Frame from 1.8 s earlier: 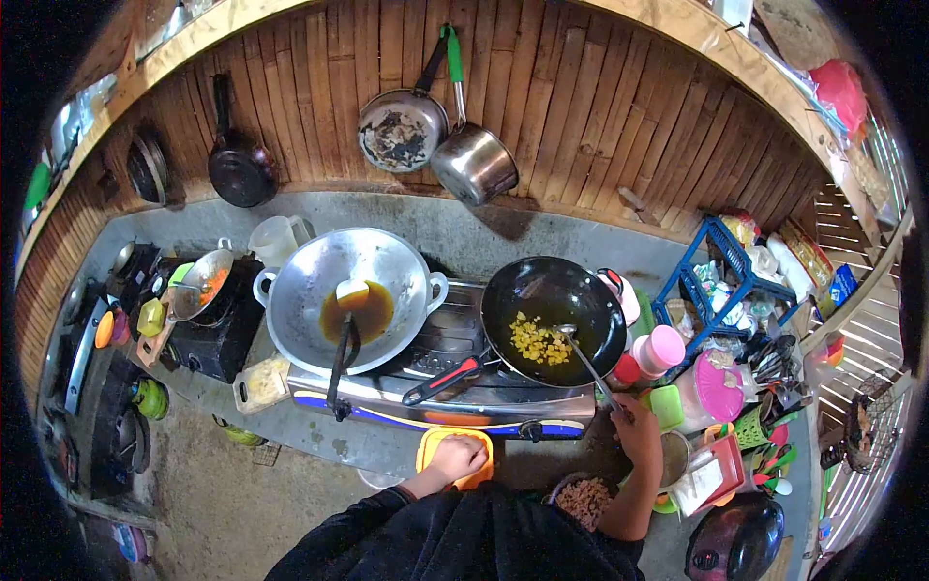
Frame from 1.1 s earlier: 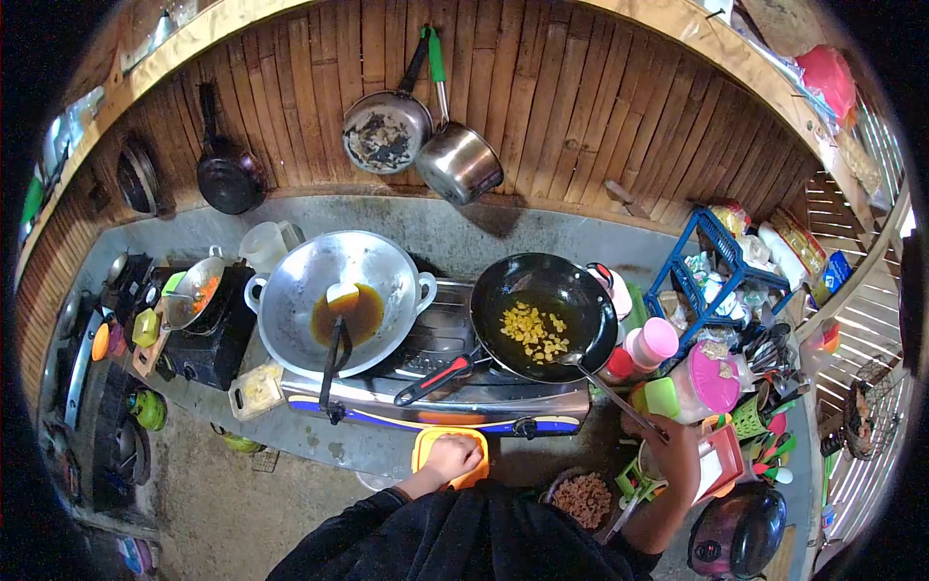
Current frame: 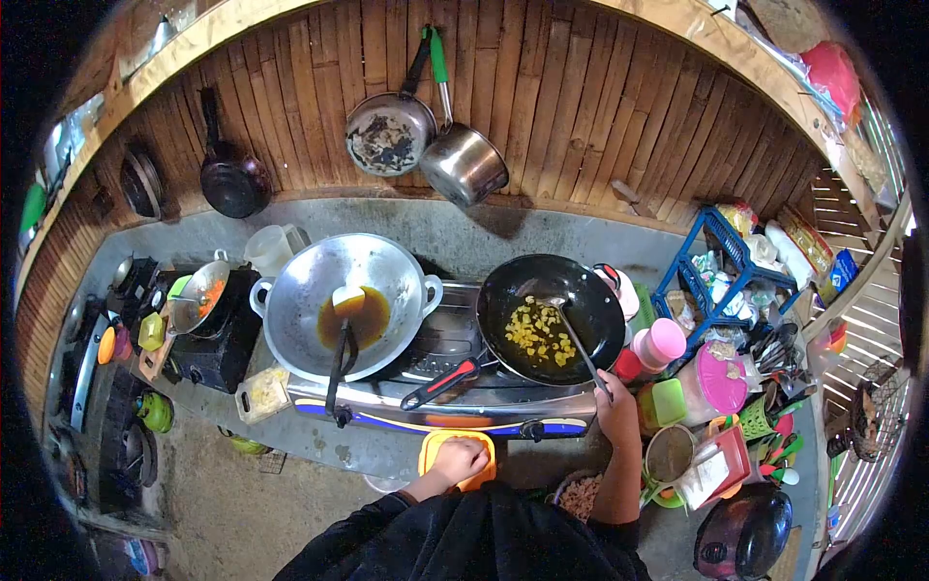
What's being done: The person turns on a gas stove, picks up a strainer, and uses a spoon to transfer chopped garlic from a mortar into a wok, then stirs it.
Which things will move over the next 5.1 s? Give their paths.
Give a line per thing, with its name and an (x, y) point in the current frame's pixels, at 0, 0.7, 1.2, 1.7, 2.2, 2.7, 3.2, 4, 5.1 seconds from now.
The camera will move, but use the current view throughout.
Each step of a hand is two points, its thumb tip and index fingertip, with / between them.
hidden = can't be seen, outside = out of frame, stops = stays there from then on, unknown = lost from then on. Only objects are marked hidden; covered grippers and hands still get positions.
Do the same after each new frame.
long metal spoon: (582, 349) (578, 350) (574, 348) (581, 355) (573, 347) (585, 360) (627, 385) (580, 354) (594, 369)
right hand: (600, 390)/(602, 371) (597, 390)/(597, 373) (591, 383)/(592, 368) (604, 394)/(604, 378) (593, 385)/(592, 370) (613, 400)/(613, 384) (666, 427)/(667, 414) (609, 394)/(607, 380) (625, 407)/(625, 395)

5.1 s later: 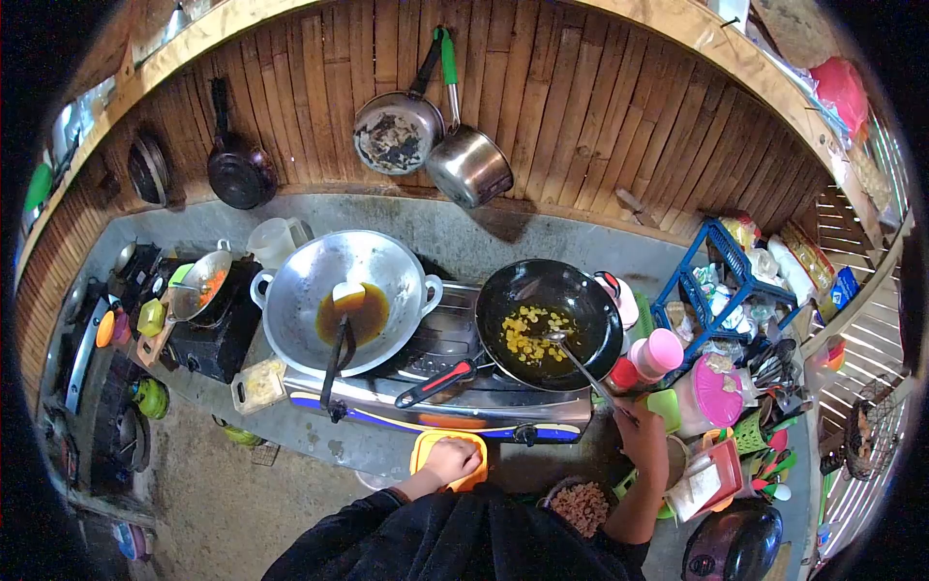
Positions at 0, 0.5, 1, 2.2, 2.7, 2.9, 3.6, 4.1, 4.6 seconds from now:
long metal spoon: (589, 376) (627, 392) (610, 404) (571, 364) (604, 396) (610, 400) (569, 366) (574, 371) (601, 398)
right hand: (619, 415)/(619, 403) (661, 440)/(664, 425) (647, 443)/(648, 430) (593, 407)/(593, 392) (642, 437)/(641, 427) (649, 441)/(648, 431) (591, 408)/(593, 396) (597, 414)/(601, 402) (641, 434)/(640, 425)

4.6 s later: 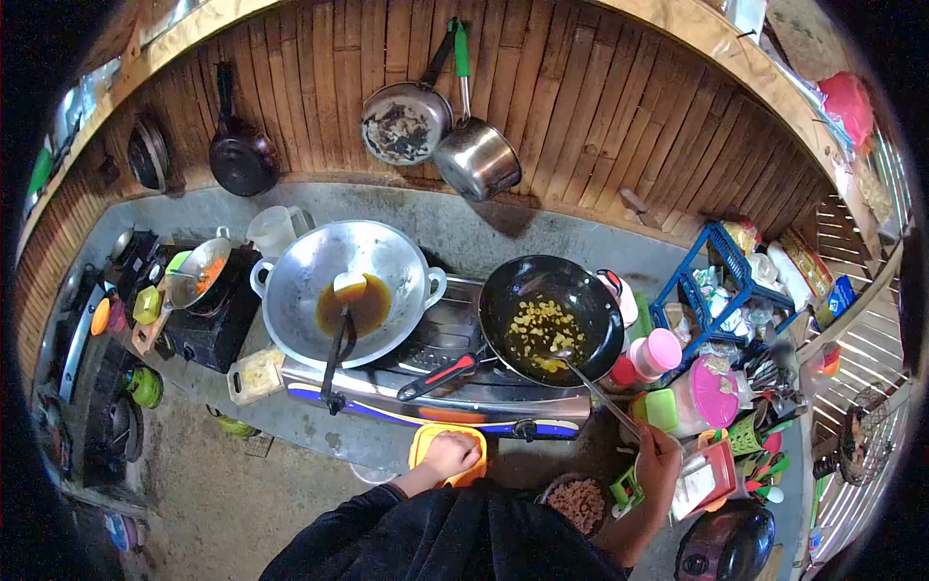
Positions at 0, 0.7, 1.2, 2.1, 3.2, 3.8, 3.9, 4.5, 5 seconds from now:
long metal spoon: (604, 395) (583, 368) (577, 366) (600, 391) (582, 372) (611, 404) (612, 403) (582, 368) (575, 371)
right hand: (643, 431)/(641, 422) (598, 416)/(604, 398) (592, 415)/(599, 395) (630, 432)/(633, 424) (609, 416)/(613, 403) (639, 445)/(644, 432) (640, 444)/(644, 434) (603, 412)/(606, 400) (594, 417)/(597, 403)

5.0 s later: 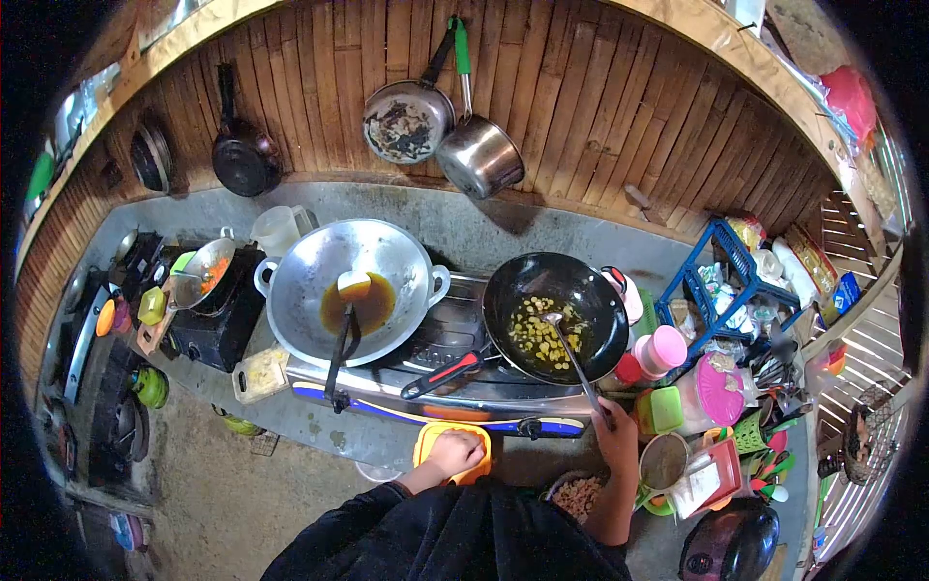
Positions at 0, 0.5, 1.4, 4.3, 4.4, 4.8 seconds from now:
long metal spoon: (579, 369) (608, 400) (577, 362) (608, 394) (602, 386) (578, 364)
right hand: (598, 415)/(601, 400) (639, 441)/(642, 429) (593, 409)/(595, 393) (638, 431)/(639, 422) (630, 426)/(633, 417) (587, 413)/(597, 393)

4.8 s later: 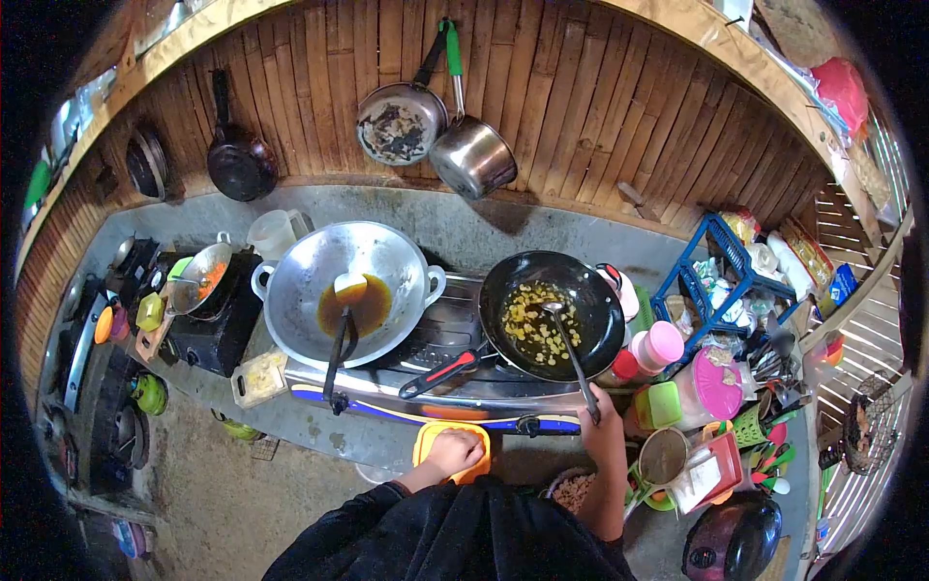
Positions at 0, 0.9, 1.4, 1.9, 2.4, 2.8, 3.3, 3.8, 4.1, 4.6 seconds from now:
long metal spoon: (575, 360) (616, 398) (592, 372) (571, 365) (606, 389) (605, 381) (570, 360) (589, 378) (601, 391) (574, 364)
right hand: (584, 408)/(594, 388) (651, 430)/(650, 419) (609, 419)/(611, 409) (588, 415)/(592, 399) (646, 417)/(644, 416) (637, 413)/(635, 409) (584, 409)/(589, 396) (621, 413)/(622, 409) (645, 421)/(645, 421) (599, 408)/(603, 399)

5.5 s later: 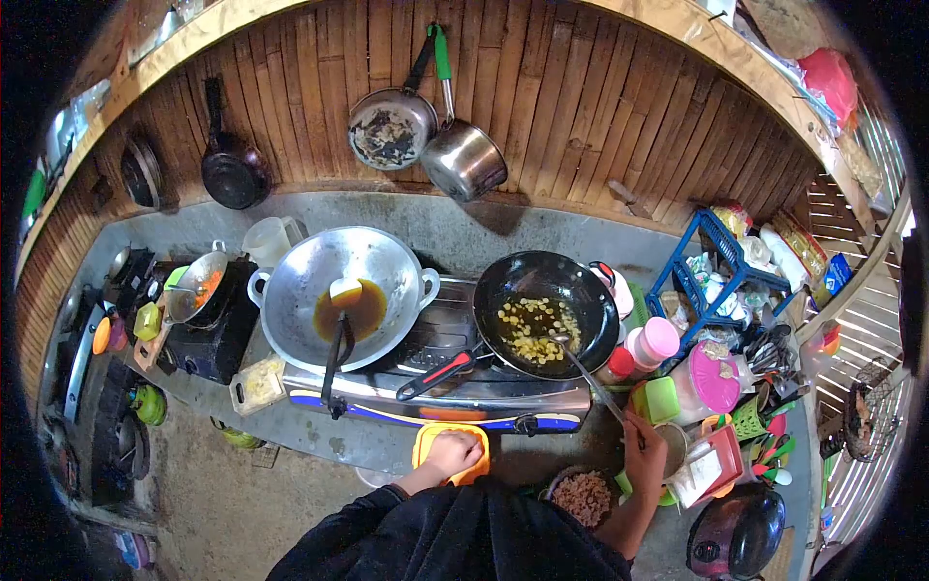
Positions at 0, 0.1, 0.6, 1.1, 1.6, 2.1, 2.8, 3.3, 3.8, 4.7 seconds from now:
long metal spoon: (597, 386) (602, 394) (593, 387) (563, 359) (581, 370) (609, 391) (577, 357) (585, 368) (607, 391) (568, 358)
right hand: (629, 424)/(629, 416) (637, 428)/(637, 420) (623, 425)/(624, 416) (582, 406)/(585, 389) (610, 412)/(614, 402) (652, 422)/(655, 415) (595, 402)/(600, 390) (613, 412)/(617, 398) (651, 422)/(652, 413) (584, 406)/(589, 391)

